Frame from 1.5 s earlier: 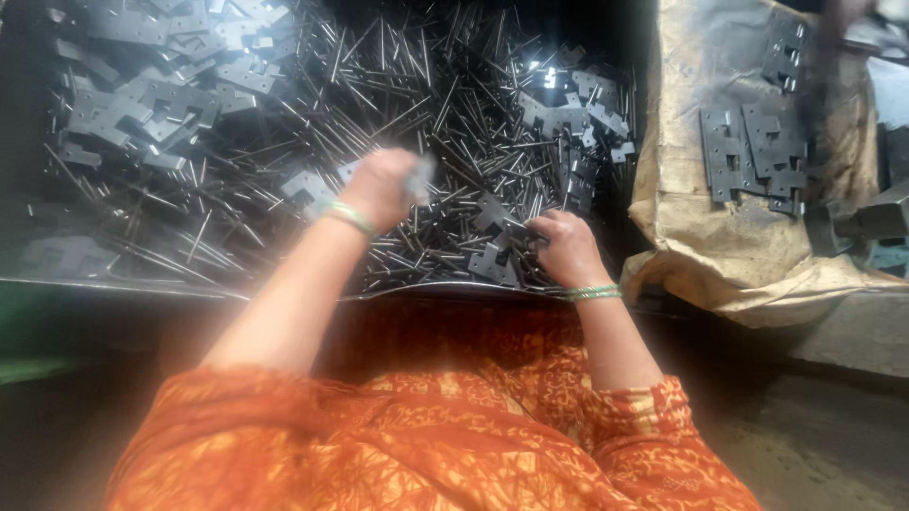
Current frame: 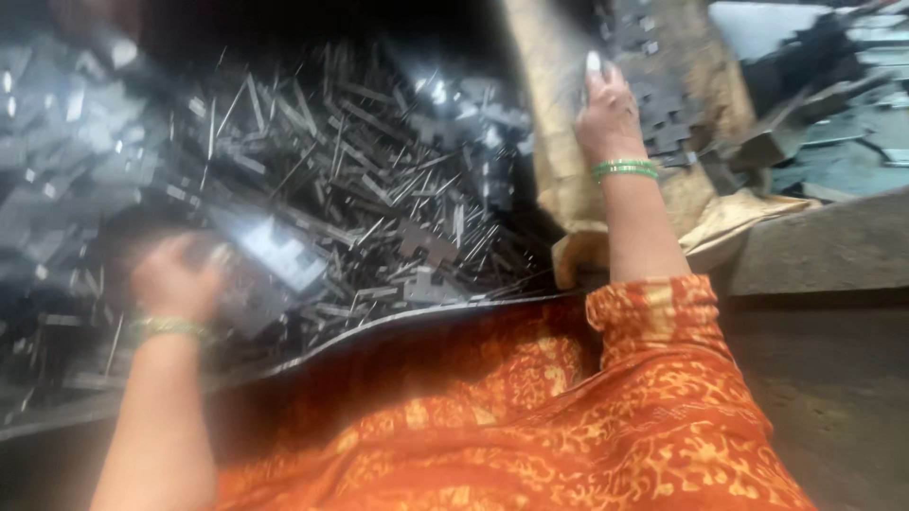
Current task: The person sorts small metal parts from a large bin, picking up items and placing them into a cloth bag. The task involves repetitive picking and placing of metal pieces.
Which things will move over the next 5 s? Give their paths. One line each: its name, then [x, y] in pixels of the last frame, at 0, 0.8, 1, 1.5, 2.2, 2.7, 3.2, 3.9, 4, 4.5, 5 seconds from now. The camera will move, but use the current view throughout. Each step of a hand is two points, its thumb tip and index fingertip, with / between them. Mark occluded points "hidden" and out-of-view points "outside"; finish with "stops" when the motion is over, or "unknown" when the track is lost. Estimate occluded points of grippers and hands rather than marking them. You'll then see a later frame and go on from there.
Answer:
notched steel hinge leaf: [493, 177] [493, 177] [499, 218] [474, 221] [437, 232] [578, 183] [748, 114] hidden hidden hidden hidden
notched steel hinge leaf: [239, 284] [348, 250] [324, 239] [345, 255] [343, 297] [606, 188] [785, 112] hidden hidden hidden hidden
notched steel hinge leaf: [281, 255] [281, 255] [281, 255] [281, 255] [281, 255] [281, 255] [267, 300] [280, 277] [282, 273] [293, 253] [360, 296]
notched steel hinge leaf: [432, 290] [432, 290] [432, 290] [432, 290] [432, 290] [432, 290] [432, 290] [432, 290] [432, 290] [427, 278] [471, 239]
left hand: [225, 256]/[214, 241] [345, 263]/[330, 250] [328, 246]/[322, 243] [353, 261]/[338, 255] [327, 271]/[342, 251] [308, 333]/[296, 269] [248, 323]/[255, 297] [232, 296]/[229, 275] [227, 290]/[204, 268] [284, 263]/[265, 246] [342, 301]/[340, 302]
right hand: [584, 100]/[582, 74] [462, 227]/[452, 223] [496, 213]/[493, 203] [463, 232]/[463, 198] [419, 266]/[411, 227] [615, 196]/[620, 163] [751, 140]/[798, 120] [749, 69]/[746, 39] [658, 111]/[655, 80] [434, 293]/[430, 269] [474, 247]/[465, 236]

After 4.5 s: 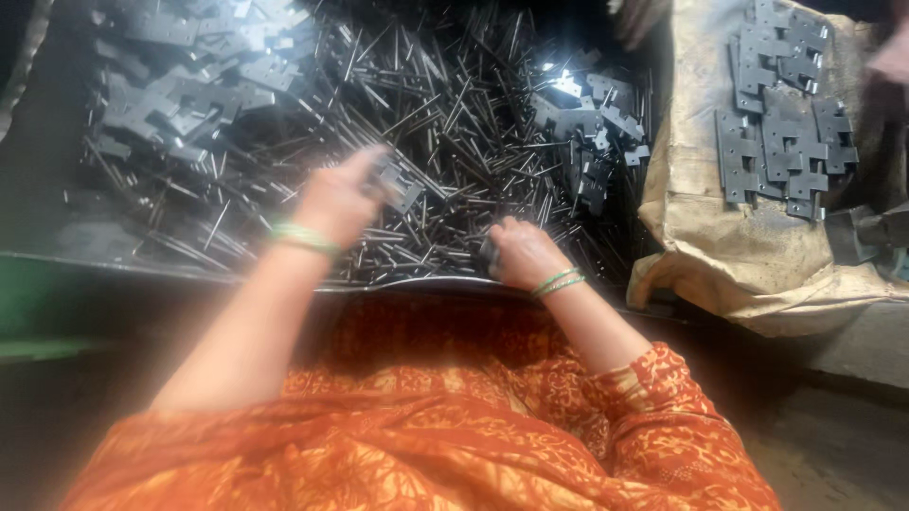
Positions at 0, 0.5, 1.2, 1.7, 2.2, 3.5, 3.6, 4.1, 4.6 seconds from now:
notched steel hinge leaf: [391, 183] [428, 247] [423, 239] hidden hidden hidden hidden hidden hidden
notched steel hinge leaf: [490, 254] [548, 230] [451, 229] hidden hidden hidden hidden hidden hidden
notched steel hinge leaf: [371, 185] [371, 185] [371, 185] [371, 185] [371, 185] [397, 218] [410, 228] [335, 170] [418, 250]
notched steel hinge leaf: hidden hidden hidden hidden hidden [543, 211] [551, 220] [521, 228] [441, 267]
left hand: [386, 187]/[373, 166] [412, 245]/[409, 246] [414, 213]/[446, 211] [397, 245]/[373, 197] [389, 227]/[354, 184] [383, 238]/[380, 224] [385, 234]/[389, 229] [361, 184]/[363, 172] [426, 233]/[467, 236]
right hand: [498, 268]/[502, 244] [556, 236]/[550, 223] [478, 254]/[475, 214] [760, 185]/[787, 145] [614, 235]/[618, 212] [571, 222]/[564, 201] [569, 238]/[561, 213] [530, 230]/[523, 216] [467, 299]/[443, 259]

